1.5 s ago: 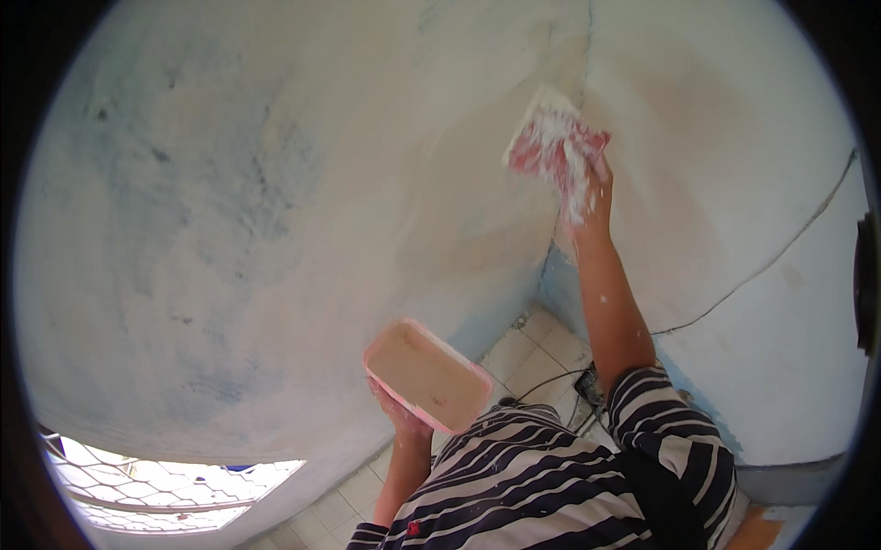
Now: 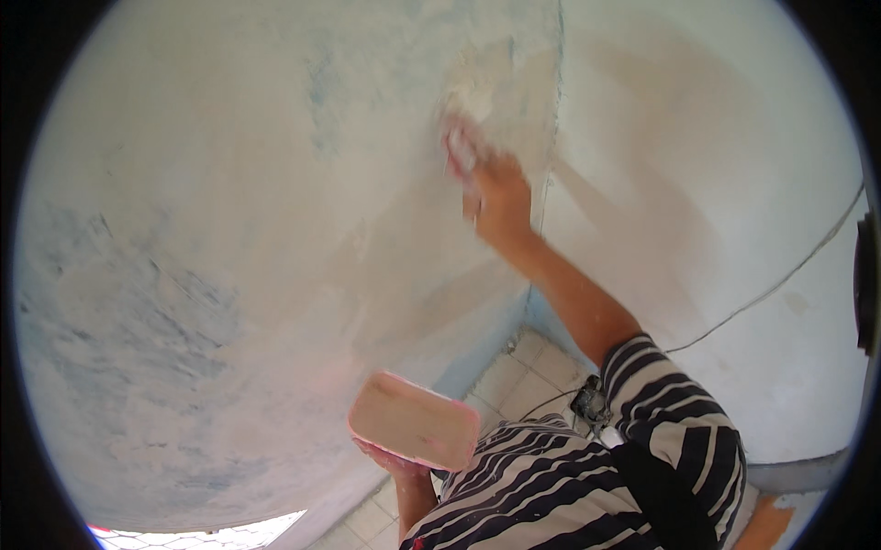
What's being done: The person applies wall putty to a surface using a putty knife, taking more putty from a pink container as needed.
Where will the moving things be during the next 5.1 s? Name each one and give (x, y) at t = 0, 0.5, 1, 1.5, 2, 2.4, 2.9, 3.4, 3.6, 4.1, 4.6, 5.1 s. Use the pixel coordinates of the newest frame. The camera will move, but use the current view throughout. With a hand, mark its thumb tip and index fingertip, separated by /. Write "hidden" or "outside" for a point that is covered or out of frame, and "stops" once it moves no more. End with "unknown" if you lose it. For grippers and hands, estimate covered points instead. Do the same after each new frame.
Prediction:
red putty knife: (463, 144) (438, 204) (532, 143) (557, 108) (419, 200) (433, 183) (484, 175) (552, 112) (457, 149) (426, 225) (502, 177) (549, 95)
right hand: (480, 179)/(468, 152) (470, 206)/(465, 194) (505, 178)/(502, 154) (539, 136)/(537, 116) (451, 204)/(431, 183) (471, 186)/(451, 159) (479, 192)/(463, 165) (528, 143)/(527, 112) (483, 173)/(470, 145) (463, 214)/(439, 186) (498, 179)/(490, 168) (531, 123)/(532, 118)

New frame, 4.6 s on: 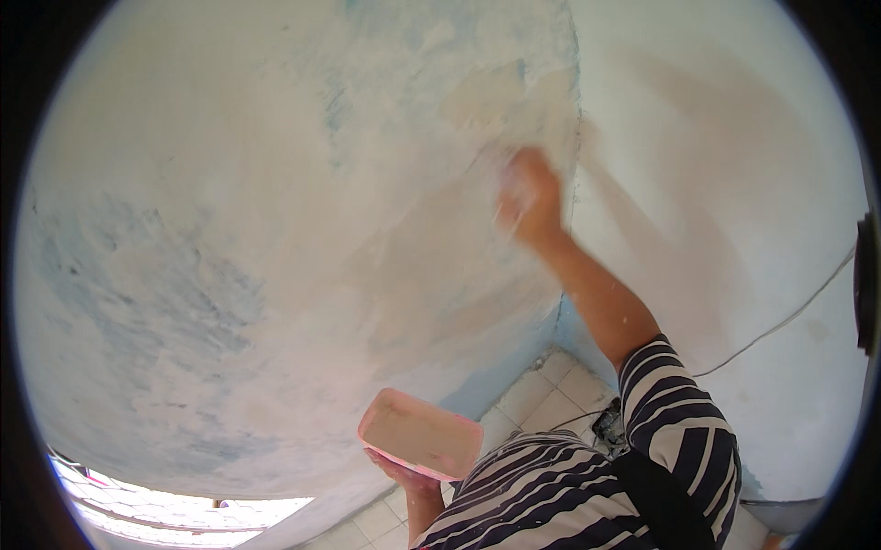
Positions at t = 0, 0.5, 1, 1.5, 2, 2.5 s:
red putty knife: (509, 179) (557, 95) (535, 106) (456, 173) (459, 224) (503, 289)
right hand: (506, 181)/(496, 169) (541, 124)/(542, 119) (532, 132)/(528, 128) (488, 194)/(471, 178) (482, 224)/(477, 217) (522, 306)/(522, 278)

